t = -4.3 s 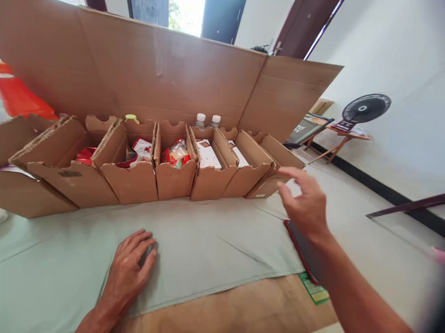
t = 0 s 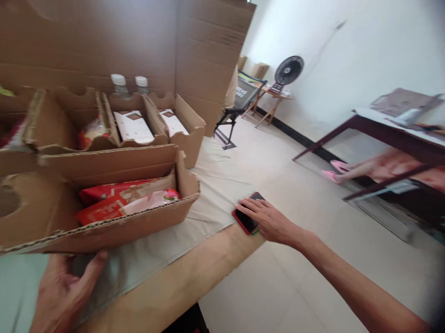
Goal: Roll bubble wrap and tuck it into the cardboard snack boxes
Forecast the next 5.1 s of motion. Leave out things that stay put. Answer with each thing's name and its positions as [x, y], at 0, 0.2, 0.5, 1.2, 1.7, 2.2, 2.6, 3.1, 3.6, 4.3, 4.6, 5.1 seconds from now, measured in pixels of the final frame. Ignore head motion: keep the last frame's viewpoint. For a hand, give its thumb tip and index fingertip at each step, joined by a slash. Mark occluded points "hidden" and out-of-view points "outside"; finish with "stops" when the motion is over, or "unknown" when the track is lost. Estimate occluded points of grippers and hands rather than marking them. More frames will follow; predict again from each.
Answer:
cardboard box with red snack packets: hidden [133, 199] [145, 194] [154, 187] [161, 169] stops
small bubble wrap sheet: hidden hidden hidden hidden hidden hidden hidden outside [54, 290] [65, 278] [66, 273] [32, 284]
right hand: [264, 226]/[236, 210] [238, 220]/[222, 196] [186, 218]/[183, 206] [185, 206]/[188, 209] unknown

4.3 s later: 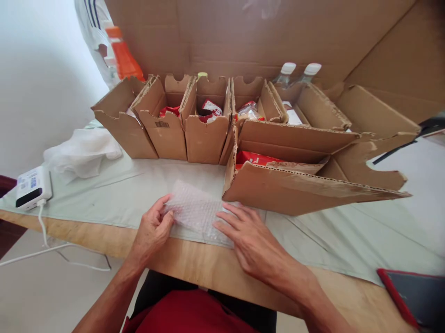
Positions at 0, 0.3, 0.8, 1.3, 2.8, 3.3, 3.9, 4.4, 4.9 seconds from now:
cardboard box with red snack packets: [302, 176] [302, 176] [302, 176] [302, 176] [302, 176] [302, 176] [302, 176] [296, 186] [302, 195]
small bubble wrap sheet: [205, 215] [201, 211] [193, 206] [193, 204] [195, 212] [185, 225] [233, 241] [378, 183] [267, 179]
left hand: [174, 210]/[173, 196] [167, 198]/[173, 187] [188, 218]/[190, 192] [179, 223]/[185, 205] [182, 218]/[188, 207] [182, 232]/[184, 216] [213, 222]/[211, 194] [246, 196]/[254, 192] [244, 199]/[253, 193]
right hand: [241, 238]/[212, 227] [252, 234]/[225, 222] [210, 234]/[200, 234] [220, 227]/[213, 215] [209, 231]/[202, 222] [205, 232]/[196, 228] [251, 248]/[248, 244] [418, 206]/[408, 191] [273, 170]/[272, 177]

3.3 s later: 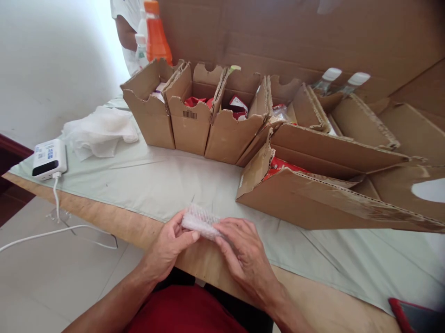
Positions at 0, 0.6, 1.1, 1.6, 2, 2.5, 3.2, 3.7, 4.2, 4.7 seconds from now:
cardboard box with red snack packets: [334, 188] [334, 188] [328, 200] [330, 210] [336, 212] [325, 192] [240, 166] [291, 228] [326, 244] outside
small bubble wrap sheet: [202, 223] [258, 249] [438, 216] [296, 190] [273, 188] hidden hidden [246, 240] [271, 253] hidden
left hand: [201, 230]/[200, 213] [243, 228]/[239, 197] [276, 204]/[287, 202] [272, 208]/[284, 203] [269, 208]/[284, 201] [266, 198]/[249, 160] [206, 204]/[195, 184] [215, 270]/[217, 234] [245, 301]/[250, 246] outside/[374, 316]
right hand: [222, 234]/[213, 228] [275, 259]/[268, 254] outside [303, 182]/[303, 188] [279, 184]/[268, 185] [400, 243]/[404, 222] [298, 208]/[296, 195] [331, 256]/[330, 246] [394, 278]/[367, 248] outside

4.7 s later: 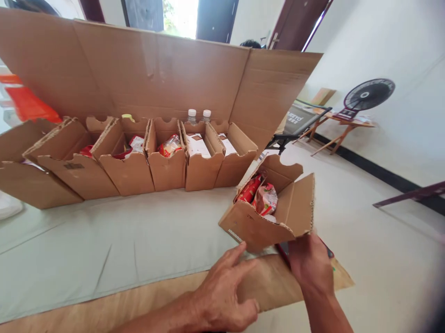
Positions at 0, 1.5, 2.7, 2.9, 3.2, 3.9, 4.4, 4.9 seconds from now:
cardboard box with red snack packets: [271, 208] [268, 161] [266, 160] [266, 159] [257, 154] stops
cardboard box with white carton: [233, 155] [233, 155] [233, 155] [233, 155] [233, 155] [229, 161] [227, 193] [223, 245]
left hand: [251, 314]/[255, 260] [224, 282]/[237, 269] [227, 278]/[241, 267] [228, 278]/[241, 268] [229, 280]/[239, 272] [217, 256]/[226, 243] [198, 229]/[188, 202] [168, 237]/[161, 215]
right hand: [306, 225]/[286, 211] [266, 181]/[262, 175] [260, 180]/[257, 174] [259, 181]/[257, 179] [265, 188]/[266, 187] [237, 173]/[235, 177] unknown

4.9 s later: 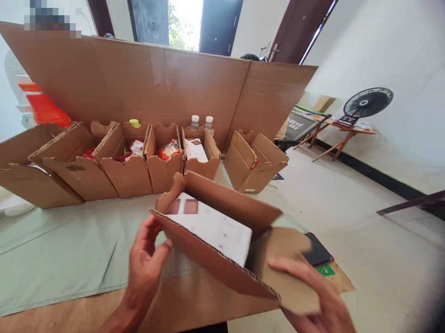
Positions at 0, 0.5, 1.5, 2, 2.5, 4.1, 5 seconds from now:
cardboard box with white carton: [222, 242] [190, 211] [179, 202] [185, 196] [172, 190] [20, 181] [20, 181]
left hand: [171, 235]/[164, 214] [139, 251]/[132, 229] [144, 240]/[138, 226] [146, 244]/[138, 226] [138, 239]/[131, 223] [57, 259]/[68, 237] [78, 265]/[84, 239]
right hand: [281, 292]/[267, 265] [219, 248]/[225, 229] [210, 247]/[216, 229] [208, 246]/[215, 225] [201, 236]/[207, 216] unknown

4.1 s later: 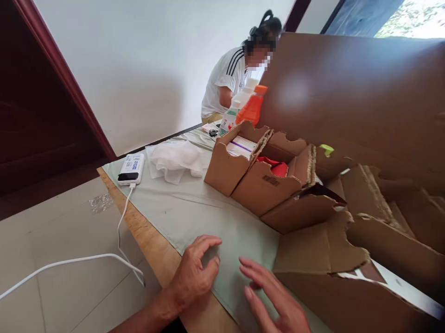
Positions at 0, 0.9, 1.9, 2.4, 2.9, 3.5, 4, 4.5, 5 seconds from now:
long bubble wrap sheet: hidden hidden hidden [174, 150] [168, 139] [164, 213] [195, 257] [216, 288] outside
left hand: [216, 260]/[226, 244] [215, 272]/[229, 252] [217, 271]/[229, 252] [222, 273]/[231, 254] [217, 269]/[228, 249] [168, 215]/[175, 209] [189, 241]/[203, 234] unknown

